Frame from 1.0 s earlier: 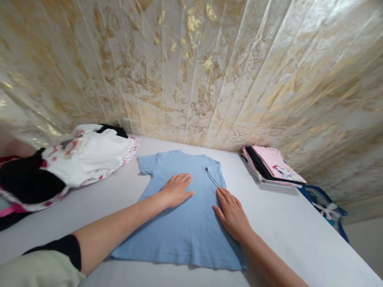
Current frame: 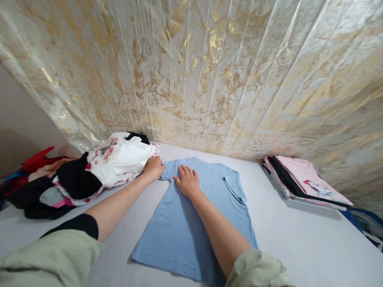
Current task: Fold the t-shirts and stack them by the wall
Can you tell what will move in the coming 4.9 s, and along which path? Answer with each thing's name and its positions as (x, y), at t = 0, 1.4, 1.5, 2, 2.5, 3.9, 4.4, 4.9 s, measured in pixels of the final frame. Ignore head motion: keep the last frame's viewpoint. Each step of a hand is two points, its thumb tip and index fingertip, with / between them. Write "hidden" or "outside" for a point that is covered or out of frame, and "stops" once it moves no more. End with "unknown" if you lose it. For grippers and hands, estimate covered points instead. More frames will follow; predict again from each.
left hand: (163, 164)/(162, 162) (179, 162)/(181, 160) (179, 161)/(181, 159) (184, 182)/(185, 171) (194, 171)/(193, 168) (197, 174)/(192, 165) stops
right hand: (175, 175)/(178, 167) (193, 170)/(191, 163) (194, 170)/(191, 162) (198, 166)/(195, 162) (227, 182)/(232, 175) unknown

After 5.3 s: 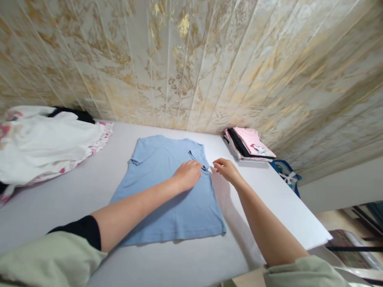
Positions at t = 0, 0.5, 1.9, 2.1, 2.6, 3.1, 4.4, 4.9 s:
light blue t-shirt: (169, 180) (167, 182) (167, 181) (167, 181) (155, 183) (154, 183) (160, 183) (159, 183)
left hand: (200, 173)/(203, 169) (216, 201)/(219, 201) (210, 200)/(219, 199) (206, 202)/(211, 204) (178, 208)/(186, 208) (178, 216)/(183, 218) (174, 197)/(177, 180) (174, 197)/(177, 180)
right hand: (215, 164)/(212, 165) (202, 149)/(204, 150) (203, 148)/(204, 148) (202, 146)/(203, 145) (186, 143)/(186, 141) (186, 148)/(184, 147) (185, 150)/(184, 149) (181, 147)/(182, 144)

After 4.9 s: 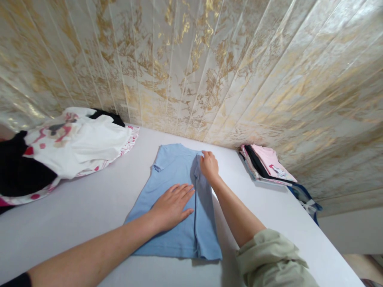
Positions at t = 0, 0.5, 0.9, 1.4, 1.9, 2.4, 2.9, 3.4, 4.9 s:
light blue t-shirt: (178, 193) (179, 193) (179, 193) (180, 196) (181, 198) (183, 200) (180, 197) (179, 195) (177, 191)
left hand: (192, 210)/(195, 193) (191, 206)/(194, 192) (191, 205)/(195, 192) (188, 258)/(191, 255) (194, 245)/(191, 249) (179, 255)/(181, 255) (160, 273)/(167, 263) (165, 256)/(170, 251) (165, 259)/(169, 263)
right hand: (201, 159)/(201, 156) (194, 184)/(199, 172) (197, 239)/(198, 211) (212, 262)/(202, 249) (213, 252)/(203, 244) (211, 258)/(205, 245) (179, 248)/(179, 252) (180, 247)/(180, 249) (186, 154)/(187, 148)

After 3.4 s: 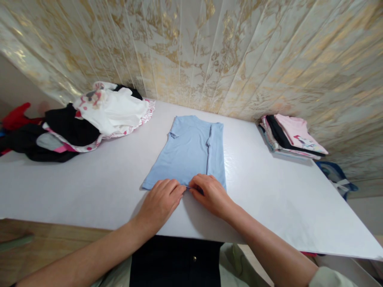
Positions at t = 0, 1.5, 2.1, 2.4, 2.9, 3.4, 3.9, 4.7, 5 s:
light blue t-shirt: (191, 153) (190, 154) (194, 155) (194, 155) (190, 155) (191, 155) (203, 156) stops
left hand: (181, 194)/(184, 192) (181, 196)/(184, 199) (178, 204)/(187, 198) (156, 171)/(153, 173) (152, 172)/(148, 176) (158, 173)/(158, 174) (184, 179)/(194, 173) (190, 190)/(201, 179) (190, 193)/(201, 181)
right hand: (193, 190)/(192, 191) (199, 123)/(201, 119) (198, 123)/(201, 116) (196, 137)/(197, 129) (173, 123)/(175, 121) (174, 120)/(176, 120) (200, 123)/(199, 126) (201, 127)/(201, 118) (201, 132)/(197, 125)

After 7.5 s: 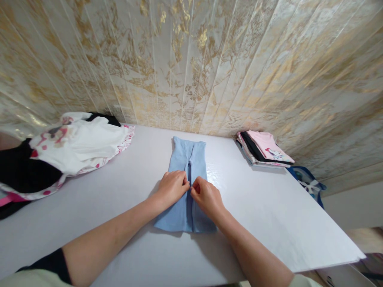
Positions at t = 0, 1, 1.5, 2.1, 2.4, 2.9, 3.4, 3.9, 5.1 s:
light blue t-shirt: (188, 180) (188, 181) (188, 180) (189, 179) (189, 181) (188, 180) (187, 183) (187, 174) (186, 166)
left hand: (186, 183)/(185, 186) (182, 175)/(186, 171) (181, 204)/(186, 208) (187, 205)/(190, 204) (187, 236)/(186, 230) (188, 224)/(189, 224) (185, 167)/(187, 164) (184, 154)/(184, 146) (185, 148)/(183, 140)
right hand: (193, 189)/(193, 191) (198, 182)/(191, 174) (197, 194)/(193, 196) (197, 194)/(193, 197) (195, 194)/(192, 196) (201, 228)/(197, 221) (198, 168)/(195, 162) (188, 154)/(192, 146) (190, 146)/(189, 141)

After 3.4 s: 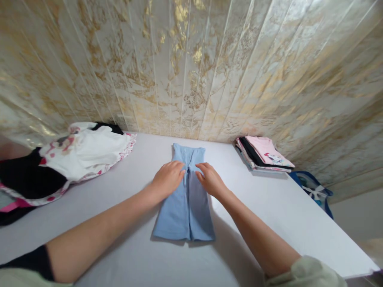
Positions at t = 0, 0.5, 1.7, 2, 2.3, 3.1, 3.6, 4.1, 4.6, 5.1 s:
light blue t-shirt: (186, 188) (186, 179) (186, 172) stops
left hand: (184, 172)/(186, 169) (184, 159)/(184, 151) (185, 153)/(183, 146) (184, 153)/(183, 146) (182, 164)/(183, 157) (185, 177)/(185, 167) (186, 185)/(187, 173) (186, 185)/(186, 172) (185, 186)/(186, 173) (171, 173)/(172, 166)
right hand: (196, 173)/(194, 168) (188, 159)/(192, 152) (189, 152)/(189, 147) (190, 151)/(191, 146) (192, 162)/(191, 154) (191, 173)/(190, 163) (190, 179)/(189, 169) (191, 179)/(189, 169) (192, 179)/(189, 170) (203, 176)/(200, 169)

